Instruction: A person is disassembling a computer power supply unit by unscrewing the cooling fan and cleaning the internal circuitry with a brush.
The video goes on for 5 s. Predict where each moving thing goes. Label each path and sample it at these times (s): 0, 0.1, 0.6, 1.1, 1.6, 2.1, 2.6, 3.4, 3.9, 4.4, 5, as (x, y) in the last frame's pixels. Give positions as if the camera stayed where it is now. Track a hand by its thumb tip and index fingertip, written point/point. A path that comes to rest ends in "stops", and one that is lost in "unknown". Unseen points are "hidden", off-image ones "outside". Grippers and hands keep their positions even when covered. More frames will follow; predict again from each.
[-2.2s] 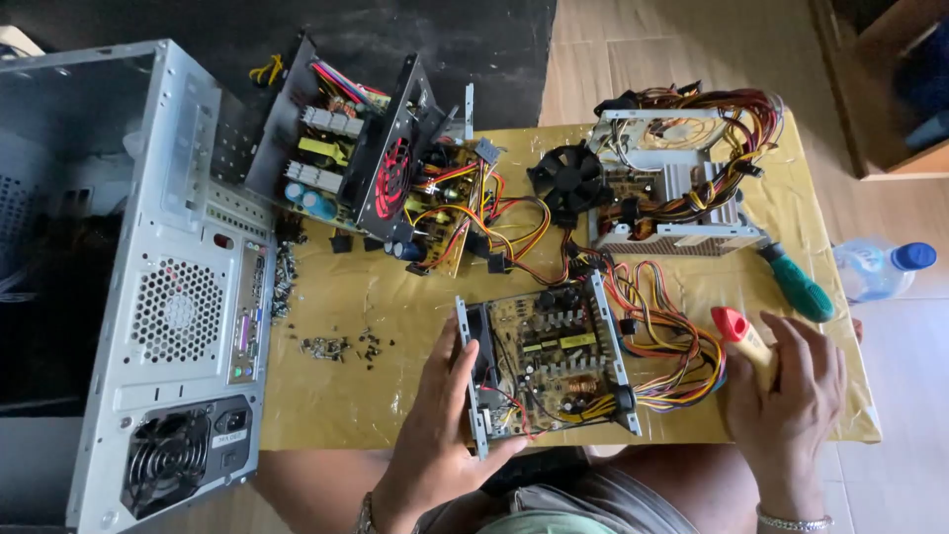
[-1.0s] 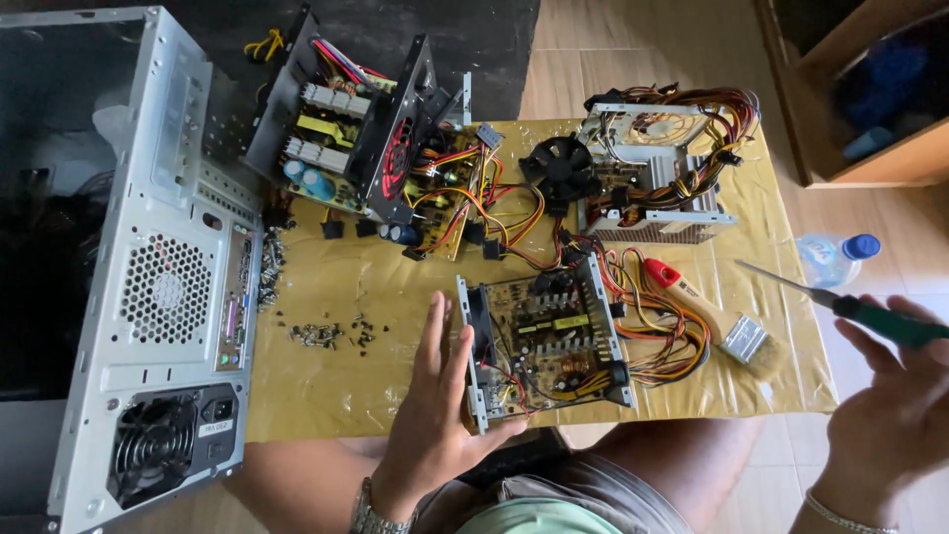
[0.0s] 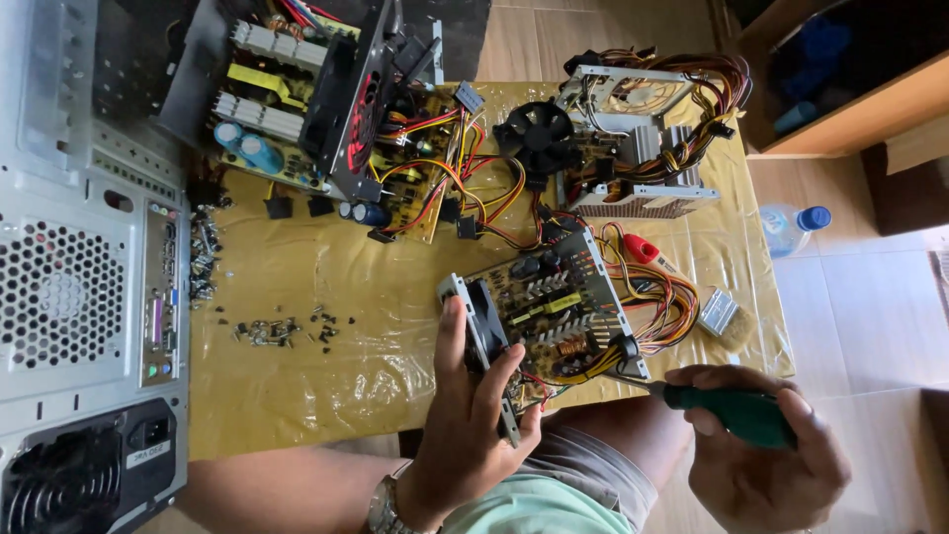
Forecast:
green-handled screwdriver: (704, 402) (698, 395) (705, 388) (690, 405) (686, 421) (694, 409) (684, 425) (695, 417) (689, 424) (724, 434) (840, 497)
left hand: (535, 402)/(519, 349) (537, 403)/(521, 347) (538, 398)/(525, 344) (535, 401)/(520, 349) (580, 435)/(552, 378) (648, 421)/(676, 386) (684, 455)/(660, 396) (671, 448)/(694, 391) (667, 438)/(655, 394) (589, 398)/(655, 348) (541, 422)/(548, 413)
right hand: (694, 420)/(779, 383) (691, 418)/(773, 386) (692, 391)/(801, 377) (687, 432)/(747, 392) (689, 440)/(736, 422) (683, 417)/(733, 388) (709, 470)/(711, 401) (702, 427)/(742, 402) (700, 434)/(731, 402) (712, 427)/(799, 408) outside

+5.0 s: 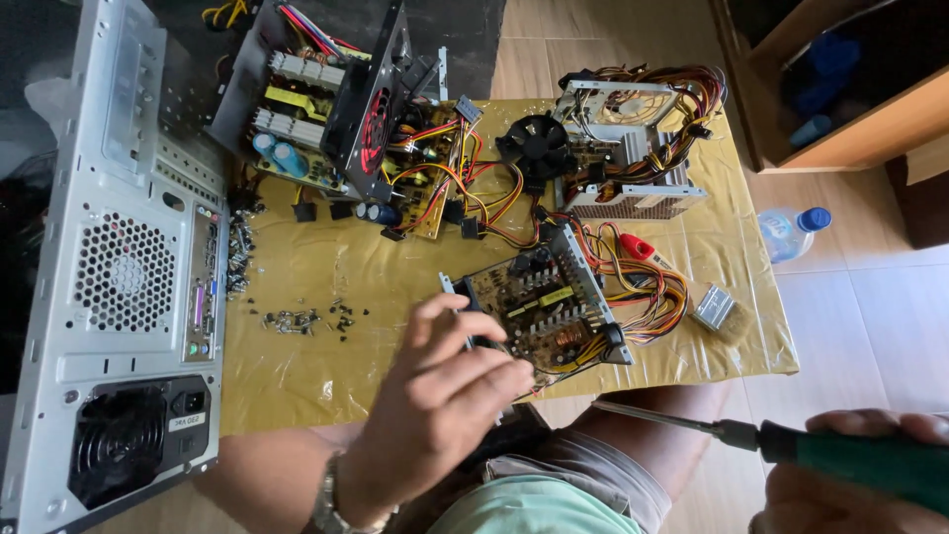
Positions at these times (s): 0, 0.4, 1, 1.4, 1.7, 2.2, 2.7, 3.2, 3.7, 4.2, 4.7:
green-handled screwdriver: (801, 449) (622, 423) (584, 401) (549, 412) (530, 413) (517, 416) (511, 414) (528, 408) (536, 410) (539, 409) (546, 397)
left hand: (527, 384)/(531, 374) (385, 323)/(394, 295) (446, 379)/(436, 337) (503, 380)/(512, 347) (498, 377)/(506, 351) (493, 433)/(540, 369) (525, 435)/(534, 386) (528, 425)/(526, 391) (542, 429)/(542, 383) (544, 439)/(544, 395) (557, 436)/(548, 372)
right hand: (932, 494)/(918, 423) (664, 451)/(722, 416) (607, 430)/(655, 387) (550, 454)/(596, 416) (524, 441)/(555, 401) (530, 458)/(512, 403) (520, 467)/(504, 412) (528, 461)/(531, 406) (529, 483)/(546, 399) (534, 442)/(546, 402) (535, 423)/(557, 374)

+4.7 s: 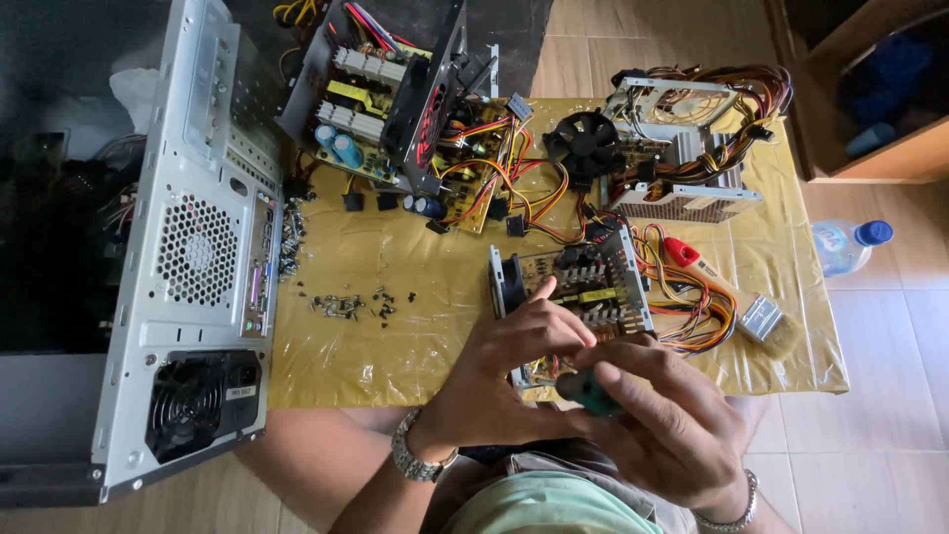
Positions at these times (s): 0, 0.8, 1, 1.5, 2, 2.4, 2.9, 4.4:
open silver power supply unit with circuit board and fan: (575, 300) (575, 300) (575, 300) (575, 300) (582, 324) (613, 360) (603, 340) (603, 340)
green-handled screwdriver: (584, 389) (712, 435) (771, 428) (737, 430) (571, 447) (711, 447) (793, 438) (595, 396)
left hand: (593, 427)/(588, 365) (556, 437)/(550, 426) (494, 383)/(490, 379) (400, 308)/(402, 291) (496, 371)/(462, 312) (605, 443)/(580, 401) (561, 453)/(548, 373) (565, 445)/(559, 363)
right hand: (570, 414)/(598, 367) (815, 476)/(894, 419) (926, 460)/(899, 392) (722, 435)/(746, 393) (533, 431)/(544, 399) (688, 463)/(684, 421) (827, 409)/(753, 396) (588, 447)/(602, 389)

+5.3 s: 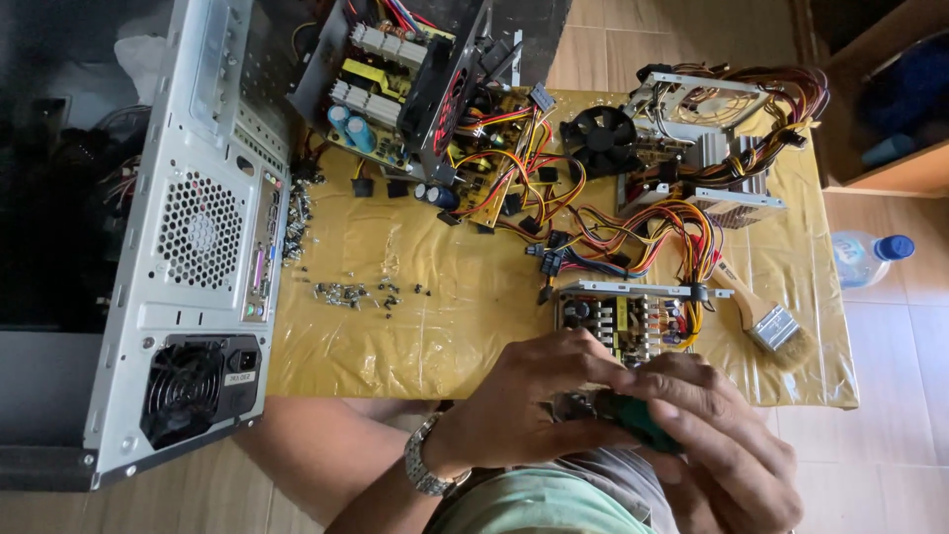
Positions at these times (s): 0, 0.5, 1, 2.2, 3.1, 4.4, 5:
open silver power supply unit with circuit board and fan: (629, 338) (629, 338) (629, 338) (621, 357) (620, 360) (614, 371) (603, 355)
green-handled screwdriver: (629, 412) (628, 402) (630, 414) (640, 388) (639, 392) (670, 315) (637, 297)
left hand: (621, 441)/(638, 389) (616, 437)/(638, 386) (615, 435)/(639, 384) (555, 397)/(574, 380) (555, 396)/(566, 388) (441, 305)/(440, 290) (547, 352)/(548, 336)
right hand: (647, 460)/(640, 412) (660, 466)/(652, 397) (638, 449)/(652, 399) (653, 424)/(669, 368) (659, 432)/(667, 361) (684, 335)/(750, 306) (644, 310)/(683, 282)

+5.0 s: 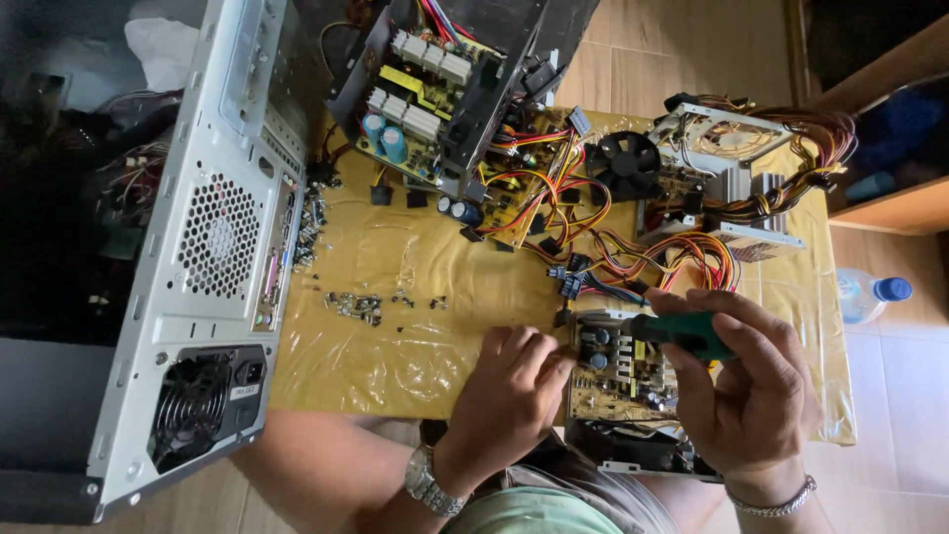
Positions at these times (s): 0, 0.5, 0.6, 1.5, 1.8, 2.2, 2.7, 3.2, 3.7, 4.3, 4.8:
green-handled screwdriver: (670, 331) (667, 330) (665, 327) (641, 317) (650, 316) (657, 332) (656, 331) (667, 325) (662, 327) (660, 322) (708, 325)
left hand: (563, 374)/(565, 359) (562, 375)/(566, 359) (562, 374)/(564, 359) (562, 376)/(566, 361) (592, 358)/(600, 312) (669, 357)/(693, 301) (668, 367)/(682, 314) (649, 348)/(664, 317) (654, 353)/(660, 323) (650, 351)/(642, 324) (603, 339)/(621, 305)
right hand: (673, 343)/(723, 321) (675, 346)/(729, 324) (672, 341)/(726, 320) (662, 336)/(668, 291) (685, 336)/(689, 284) (677, 347)/(706, 300) (679, 347)/(710, 301) (677, 342)/(708, 286) (677, 345)/(702, 291) (668, 345)/(694, 285) (719, 346)/(775, 290)

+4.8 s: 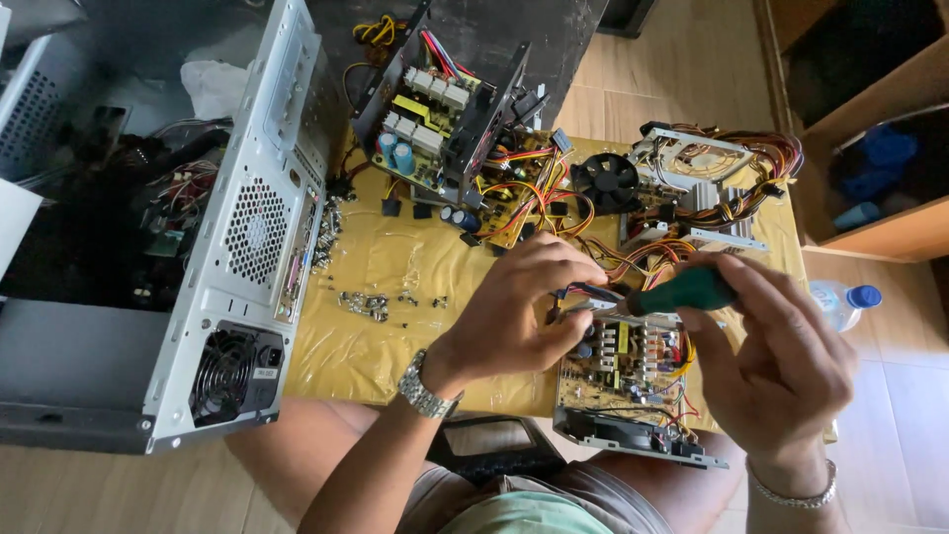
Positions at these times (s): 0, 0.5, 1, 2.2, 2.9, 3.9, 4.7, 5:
open silver power supply unit with circuit board and fan: (626, 377) (626, 377) (626, 377) (626, 377) (626, 377) (610, 370) (623, 360) (610, 351)
green-handled screwdriver: (670, 295) (728, 334) hidden (722, 303) (728, 293) (754, 297) stops
wooden paintbrush with red tip: hidden (727, 350) (727, 350) (727, 350) (727, 350) (731, 377) (746, 391) (614, 347)
left hand: (587, 318)/(601, 287) (558, 348)/(551, 341) (476, 306)/(480, 288) (468, 324)/(472, 320) (471, 326)/(474, 319) (569, 399)/(581, 345) (616, 391)/(576, 332) (615, 397)/(574, 342)
right hand: (683, 316)/(721, 263) (813, 350)/(875, 314) unknown

